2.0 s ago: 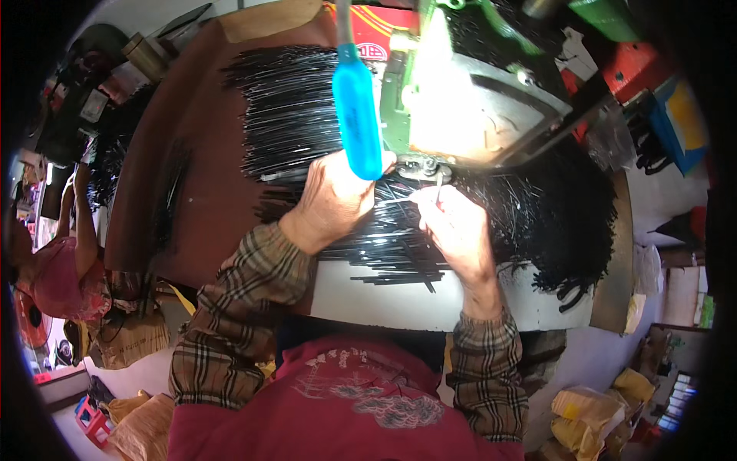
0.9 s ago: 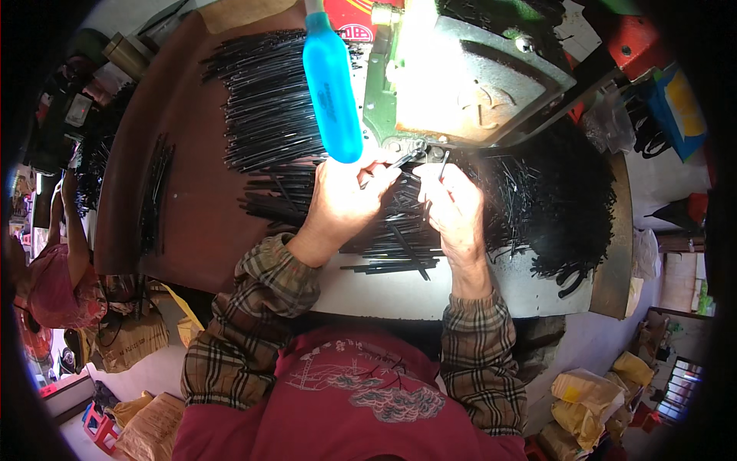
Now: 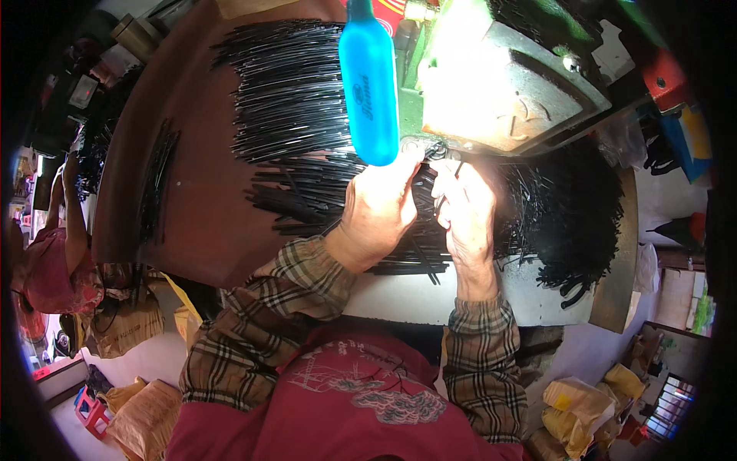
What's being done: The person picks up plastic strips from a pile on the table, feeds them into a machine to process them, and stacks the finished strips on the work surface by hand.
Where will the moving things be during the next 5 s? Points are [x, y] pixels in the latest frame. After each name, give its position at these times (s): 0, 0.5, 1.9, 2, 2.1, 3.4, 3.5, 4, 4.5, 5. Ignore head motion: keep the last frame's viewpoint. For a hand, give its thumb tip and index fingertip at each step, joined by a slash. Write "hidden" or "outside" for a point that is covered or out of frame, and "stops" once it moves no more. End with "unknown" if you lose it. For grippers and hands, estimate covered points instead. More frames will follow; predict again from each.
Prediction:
long black channel strip: [421, 158] [425, 156] [422, 165] [422, 165] [422, 164] [420, 147] [421, 147] [424, 145] [427, 143] [433, 175]
left hand: [408, 177]/[421, 151] [405, 184]/[420, 147] [411, 164]/[406, 160] [411, 164]/[405, 160] [409, 162]/[404, 156] [420, 134]/[423, 139] [423, 135]/[423, 139] [429, 115]/[419, 133] [412, 123]/[419, 136] [387, 155]/[385, 155]
right hand: [445, 174]/[436, 171] [450, 173]/[442, 172] [469, 165]/[463, 169] [469, 165]/[464, 169] [467, 163]/[462, 167] [477, 155]/[475, 151] [478, 155]/[475, 151] [480, 158]/[478, 154] [479, 157]/[475, 152] [471, 179]/[472, 176]

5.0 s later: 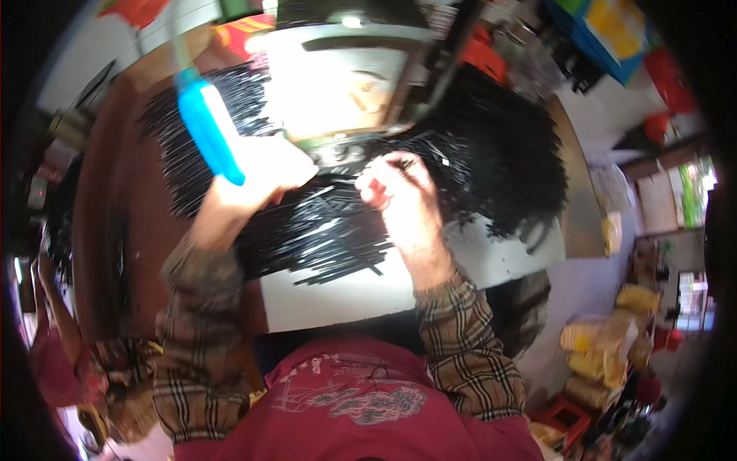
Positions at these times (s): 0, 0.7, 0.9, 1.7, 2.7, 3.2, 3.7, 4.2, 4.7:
long black channel strip: [332, 175] [312, 256] [300, 262] [308, 238] [309, 229] [316, 219] stops
short black strip: hidden [312, 221] [312, 223] [321, 181] [325, 184] [329, 171] stops
long thin black rod: hidden hidden hidden [392, 261] [343, 247] [346, 241] [346, 243] [349, 246] [342, 243]
left hand: [282, 174]/[284, 174] [313, 232]/[319, 211] [313, 235]/[312, 205] [324, 193]/[322, 166] [329, 194]/[333, 175] [337, 178]/[341, 160] stops
right hand: [377, 165]/[379, 162] [491, 218]/[497, 206] [493, 221]/[497, 208] [346, 189]/[340, 179] [340, 175]/[337, 174] [345, 163]/[340, 165] [348, 154]/[339, 161] [352, 156]/[340, 165] [349, 167]/[343, 169]

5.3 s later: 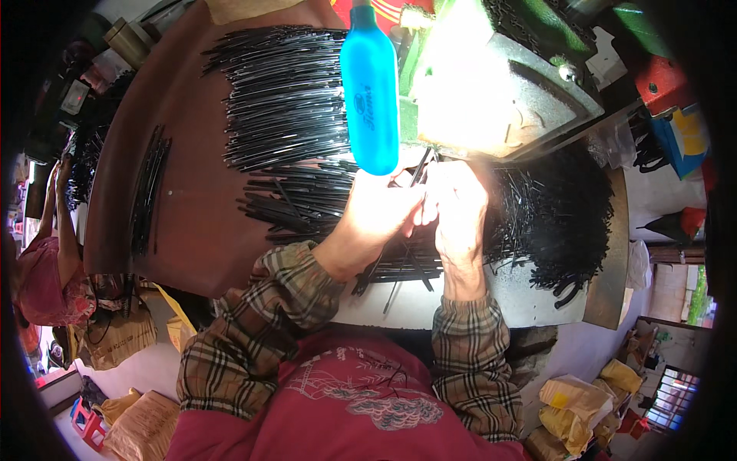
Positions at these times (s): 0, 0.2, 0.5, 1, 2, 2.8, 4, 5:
long black channel strip: [394, 219] [396, 217] [396, 221] [390, 223] [401, 203] [401, 214] hidden hidden
short black strip: [423, 176] [425, 174] [423, 176] [415, 193] [415, 193] [418, 196] hidden hidden
left hand: [430, 189]/[436, 180] [433, 184]/[437, 172] [431, 186]/[438, 167] [403, 224]/[408, 213] [409, 218]/[412, 217] [412, 217]/[422, 218] [324, 249]/[316, 242] [428, 238]/[434, 236]
right hand: [437, 175]/[430, 175] [441, 169]/[431, 172] [447, 168]/[432, 174] [445, 167]/[435, 170] [440, 167]/[429, 166] [446, 170]/[433, 172] [384, 324]/[384, 299] [449, 284]/[452, 285]

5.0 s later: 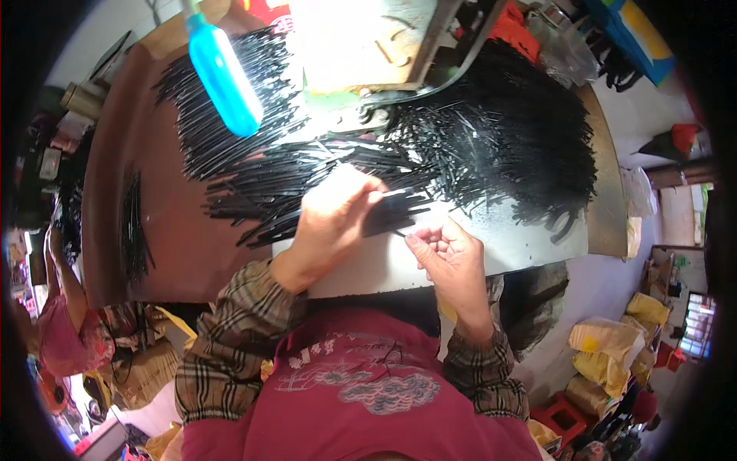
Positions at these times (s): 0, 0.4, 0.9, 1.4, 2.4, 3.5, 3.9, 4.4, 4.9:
slim black strip: hidden hidden hidden [347, 141] [338, 144] [351, 124] [351, 120] [350, 176] [395, 155]
short black strip: hidden hidden [486, 193] [365, 147] [357, 136] [380, 144] [378, 140] [367, 142] [419, 152]
left hand: [377, 195]/[380, 191] [361, 196]/[367, 188] [361, 186]/[365, 174] [345, 158]/[347, 155] [338, 153]/[336, 140] [332, 147]/[343, 118] [332, 154]/[343, 109] [338, 126]/[343, 124] [325, 139]/[322, 136]
right hand: [417, 238]/[421, 238] [469, 179]/[476, 173] [486, 188]/[487, 185] [378, 159]/[377, 153] [368, 145]/[363, 140] [385, 133]/[376, 138] [384, 132]/[376, 138] [383, 157]/[378, 133] [392, 148]/[386, 145]

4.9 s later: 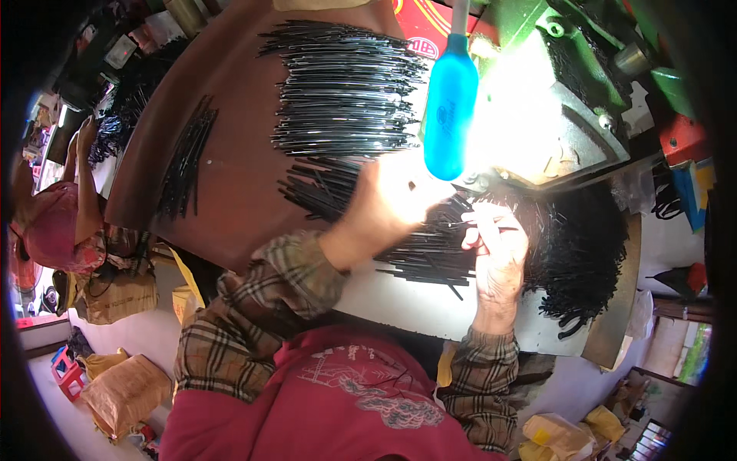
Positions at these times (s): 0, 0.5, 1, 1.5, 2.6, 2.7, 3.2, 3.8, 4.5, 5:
slim black strip: [481, 221] [436, 237] [450, 228] [432, 203] hidden hidden hidden hidden hidden hidden
short black strip: [502, 228] [467, 221] [467, 219] [464, 216] [479, 201] [479, 200] [482, 194] [477, 194] [474, 208] [475, 219]
long black channel strip: hidden hidden hidden hidden [443, 183] [443, 183] [448, 178] [457, 174] [456, 177] [434, 176]
left hand: [436, 182]/[432, 176] [417, 181]/[416, 173] [446, 206]/[437, 199] [373, 156]/[382, 150] [429, 186]/[439, 178] [428, 190]/[439, 181] [437, 194]/[441, 178] [427, 202]/[455, 172] [423, 207]/[454, 171] [417, 187]/[425, 170]
right hand: [483, 215]/[477, 209] [446, 228]/[450, 225] [446, 227]/[443, 230] [444, 221]/[439, 214] [466, 199]/[459, 194] [466, 198]/[459, 193] [469, 188]/[463, 187] [474, 186]/[466, 184] [478, 189]/[468, 187] [495, 198]/[483, 192]

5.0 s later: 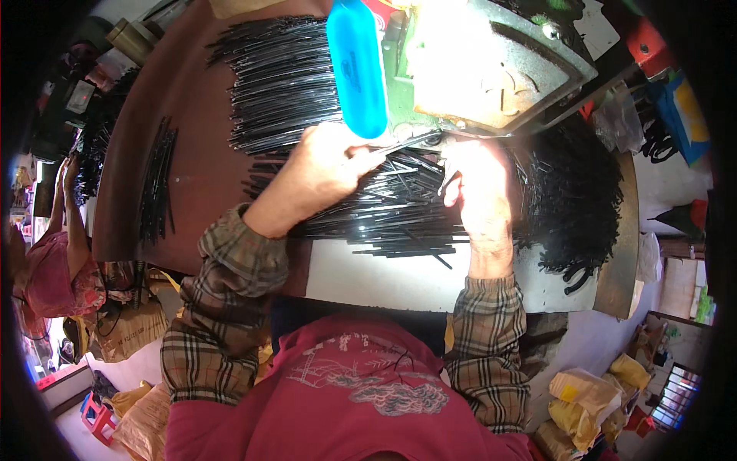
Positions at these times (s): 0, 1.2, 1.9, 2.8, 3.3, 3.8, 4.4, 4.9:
short black strip: [449, 182] hidden hidden hidden [450, 225] [434, 185] [423, 168] [416, 161]
long black channel strip: [397, 145] [425, 134] [426, 133] [401, 224] [434, 251] [397, 222] [386, 210] [387, 209]
left hand: [381, 160]/[388, 141] [412, 132]/[422, 126] [404, 113]/[402, 132] [386, 212]/[386, 211] [452, 236]/[460, 219] [433, 202]/[436, 170] [419, 183]/[421, 160] [422, 177]/[422, 152]
right hand: [466, 156]/[453, 152] [477, 142]/[473, 139] [478, 144]/[475, 139] [462, 252]/[462, 252] [539, 250]/[541, 243] [531, 219]/[531, 213] [516, 186]/[508, 176] [435, 171]/[432, 158]

